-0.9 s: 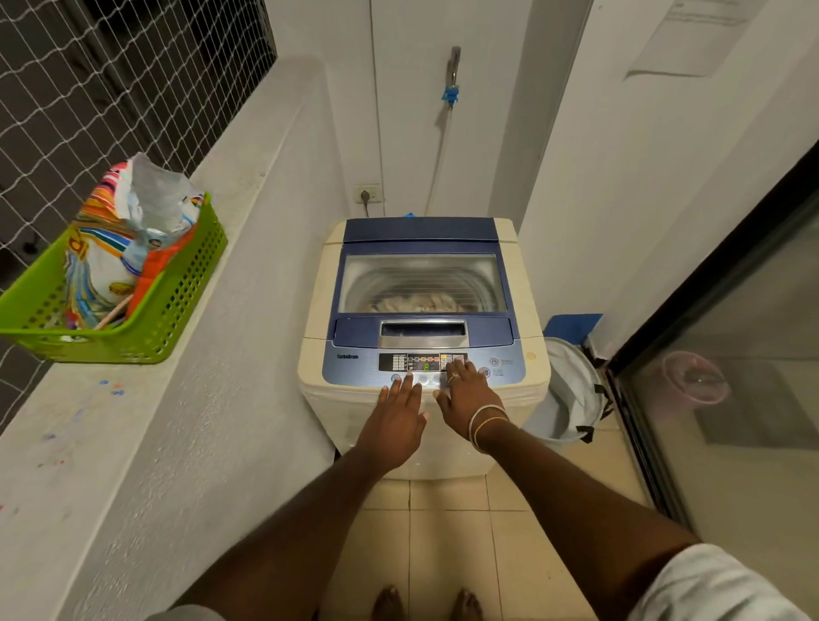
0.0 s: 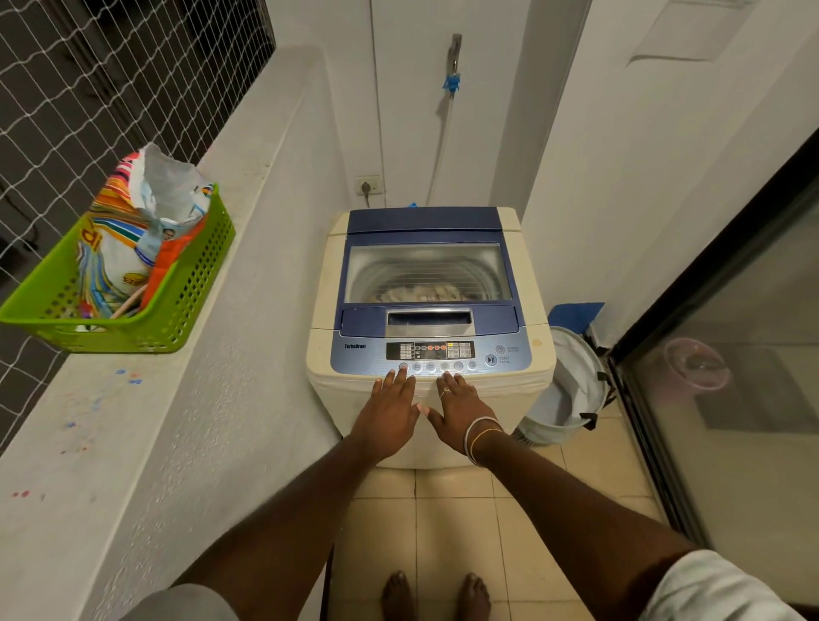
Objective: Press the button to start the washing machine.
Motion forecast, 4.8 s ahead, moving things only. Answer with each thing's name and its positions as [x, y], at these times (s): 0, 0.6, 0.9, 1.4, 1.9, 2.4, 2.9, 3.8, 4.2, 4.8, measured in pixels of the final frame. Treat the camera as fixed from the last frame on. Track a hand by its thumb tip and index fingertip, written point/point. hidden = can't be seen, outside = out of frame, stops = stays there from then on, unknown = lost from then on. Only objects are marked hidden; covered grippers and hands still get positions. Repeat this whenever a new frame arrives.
left hand: [419, 402]/[411, 373] [414, 410]/[407, 382] [413, 412]/[404, 383] [415, 419]/[406, 389] [415, 419]/[406, 390] [412, 416]/[404, 385] [394, 401]/[383, 375] [400, 390]/[393, 365] [400, 414]/[392, 382] [402, 395]/[397, 370]
right hand: [424, 404]/[441, 376] [419, 411]/[435, 384] [418, 413]/[434, 386] [418, 419]/[434, 390] [419, 421]/[432, 391] [417, 421]/[427, 390] [398, 401]/[412, 366] [398, 397]/[409, 364] [398, 385]/[409, 362] [418, 397]/[428, 372]

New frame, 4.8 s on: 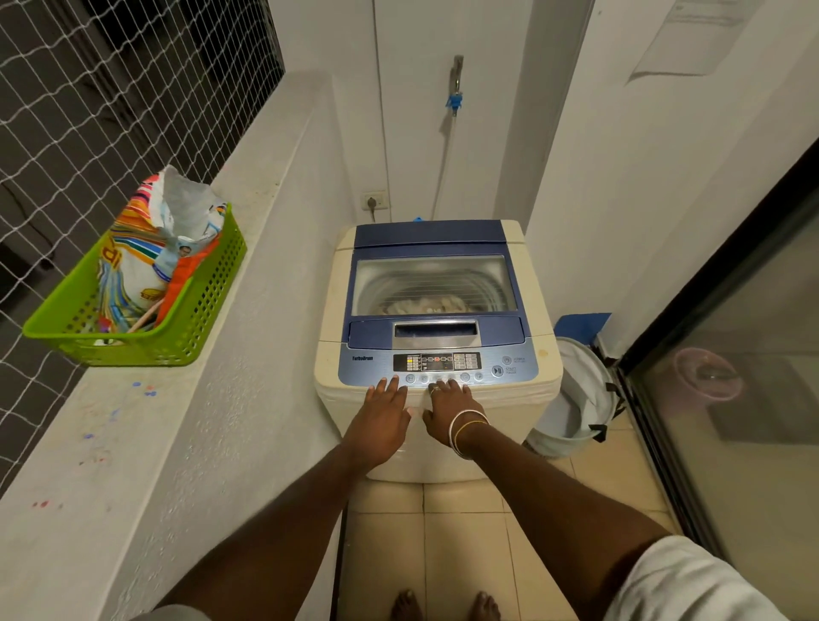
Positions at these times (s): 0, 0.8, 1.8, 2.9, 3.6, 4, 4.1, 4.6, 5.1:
left hand: [409, 406]/[404, 381] [429, 433]/[422, 404] [432, 433]/[422, 401] [444, 425]/[433, 394] [453, 415]/[442, 383] [465, 405]/[455, 374] [470, 401]/[459, 372] [479, 391]/[470, 361] [483, 384]/[477, 358]
right hand: [425, 408]/[435, 383] [439, 430]/[450, 398] [435, 431]/[448, 398] [445, 427]/[458, 395] [454, 417]/[468, 387] [470, 399]/[484, 371] [473, 398]/[488, 370] [480, 403]/[494, 373] [483, 402]/[494, 372]

